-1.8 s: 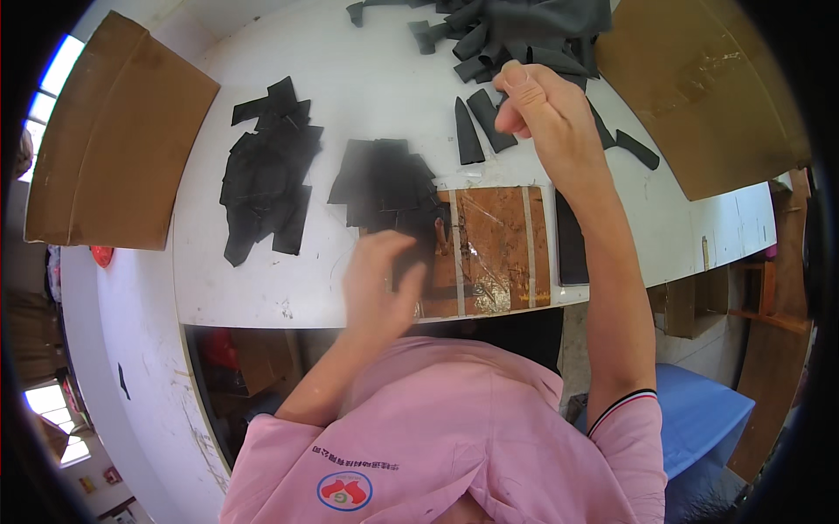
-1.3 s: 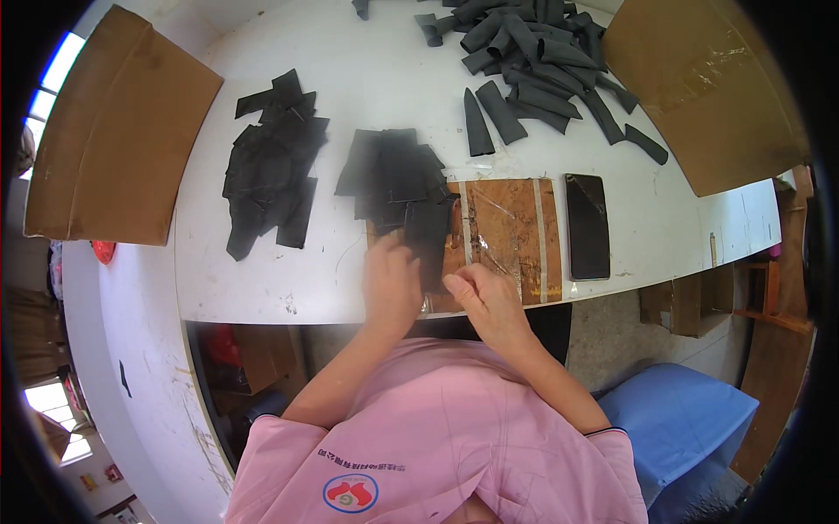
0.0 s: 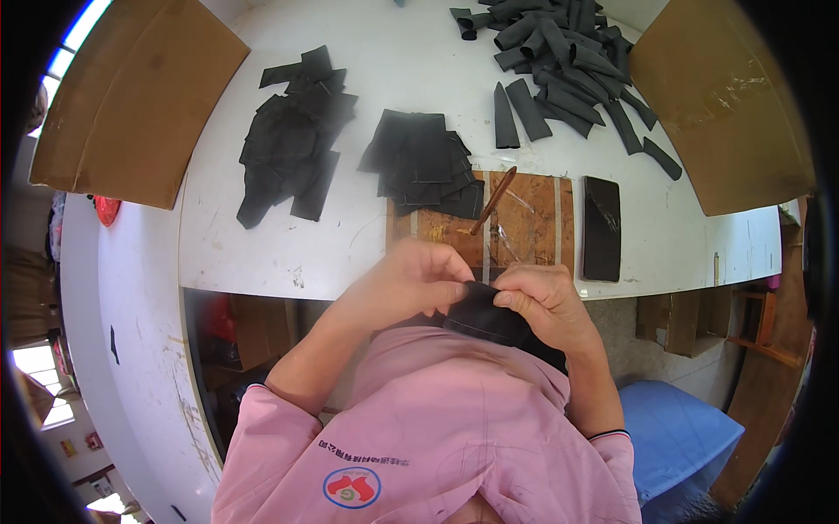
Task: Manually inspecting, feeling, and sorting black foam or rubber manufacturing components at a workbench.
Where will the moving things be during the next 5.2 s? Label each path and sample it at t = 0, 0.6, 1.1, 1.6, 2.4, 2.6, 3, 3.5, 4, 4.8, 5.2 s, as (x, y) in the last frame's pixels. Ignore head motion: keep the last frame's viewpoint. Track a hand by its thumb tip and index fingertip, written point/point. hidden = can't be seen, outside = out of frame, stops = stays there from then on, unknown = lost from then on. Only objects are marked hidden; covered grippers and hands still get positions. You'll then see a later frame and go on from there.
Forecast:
black fabric sleeve piece: (482, 313) (500, 229) (492, 251) (485, 229) (498, 245) (503, 277) (490, 241) (481, 326) (405, 380) (513, 241) (488, 200)
left hand: (461, 293)/(468, 287) (470, 274)/(474, 264) (491, 285)/(476, 258) (475, 253)/(463, 235) (472, 253)/(474, 233) (485, 318)/(507, 281) (480, 261)/(487, 240) (458, 276)/(488, 229) (316, 369)/(513, 247) (487, 200)/(478, 154) (449, 185)/(480, 157)
right hand: (497, 298)/(498, 295) (488, 276)/(494, 265) (508, 267)/(502, 259) (496, 263)/(495, 252) (509, 257)/(499, 262) (514, 286)/(502, 285) (500, 256)/(509, 256) (504, 275)/(518, 275) (453, 336)/(499, 308) (534, 208)/(545, 206) (509, 181)/(507, 204)

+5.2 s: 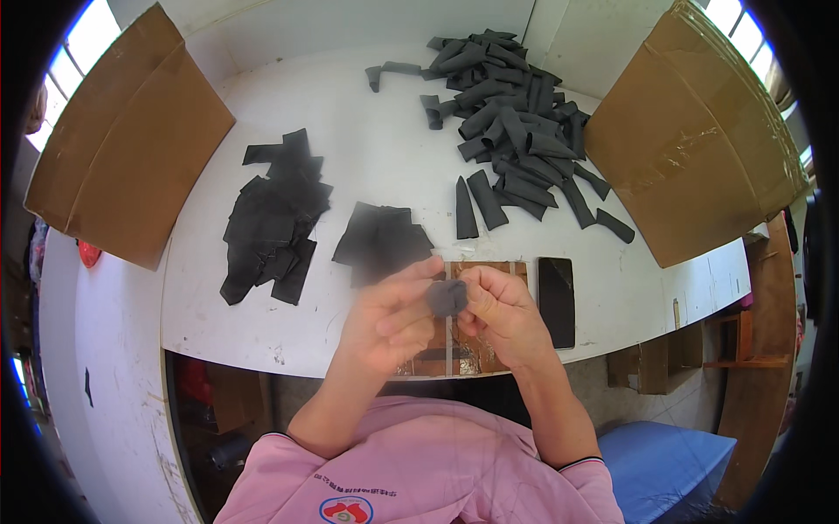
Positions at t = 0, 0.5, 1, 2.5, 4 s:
black fabric sleeve piece: (447, 297) (448, 300) (448, 305) (462, 294) (429, 291)
left hand: (414, 286)/(441, 261) (423, 301)/(435, 266) (431, 299)/(438, 271) (475, 317)/(476, 310) (450, 301)/(447, 269)
right hand: (465, 280)/(464, 299) (452, 278)/(451, 295) (454, 283)/(455, 299) (449, 314)/(447, 299) (440, 311)/(458, 308)

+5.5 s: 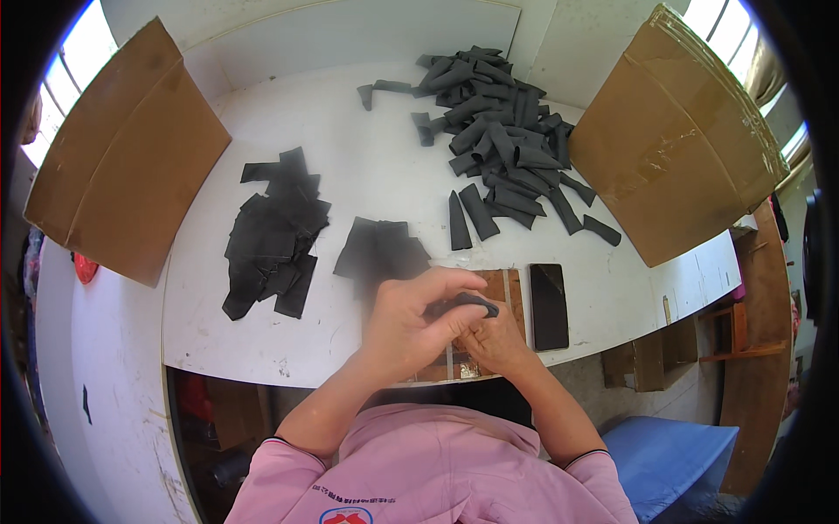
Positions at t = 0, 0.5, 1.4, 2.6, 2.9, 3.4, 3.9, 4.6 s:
black fabric sleeve piece: (465, 305) (435, 301) (539, 146) (486, 213) stops
black fabric sleeve piece: hidden hidden hidden (372, 309) (393, 336) (416, 353) (423, 357) (410, 351)
left hand: (472, 309)/(474, 288) (417, 286)/(423, 282) (352, 269)/(353, 240) (368, 325)/(365, 326) (388, 359)/(389, 356) (393, 366)/(399, 354) (404, 363)/(406, 359) (406, 363)/(407, 357)
right hand: (448, 318)/(443, 305) (435, 324)/(457, 324) (507, 194)/(492, 220) (394, 357)/(411, 337) (405, 365)/(410, 351) (434, 359)/(418, 360) (432, 365)/(424, 363) (412, 383)/(424, 359)

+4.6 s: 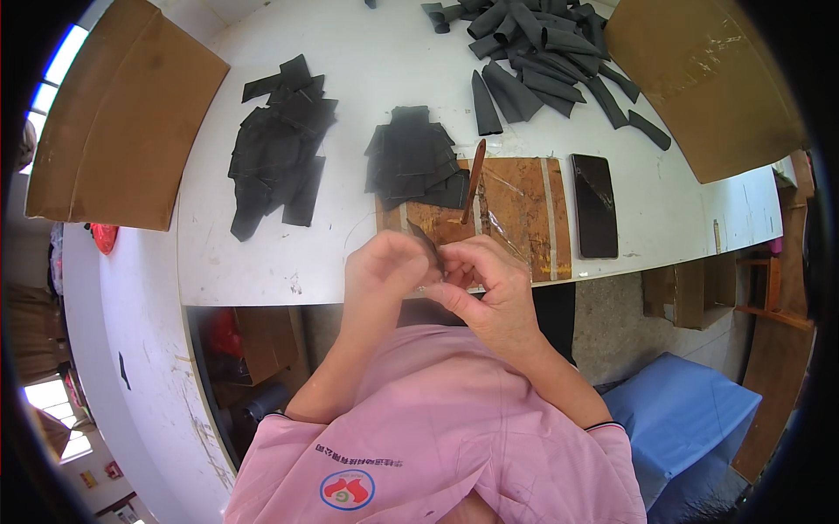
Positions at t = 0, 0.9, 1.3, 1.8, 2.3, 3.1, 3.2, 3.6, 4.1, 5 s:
black fabric sleeve piece: (427, 249) (456, 264) (459, 245) (462, 253) (451, 257) (467, 234) (456, 249) (455, 233) (445, 221) (455, 245)
left hand: (423, 264)/(425, 257) (440, 264)/(435, 242) (453, 279)/(444, 267) (436, 275)/(442, 268) (433, 263)/(437, 260) (445, 286)/(438, 257) (451, 277)/(432, 246) (438, 253)/(434, 245) (448, 270)/(447, 239) (448, 247)/(440, 228)
right hand: (431, 289)/(445, 259) (463, 270)/(471, 263) (464, 271)/(479, 263) (469, 279)/(472, 269) (455, 290)/(465, 263) (489, 246)/(486, 238) (473, 257)/(471, 245) (459, 261)/(461, 248) (464, 270)/(464, 264) (474, 245)/(477, 250)

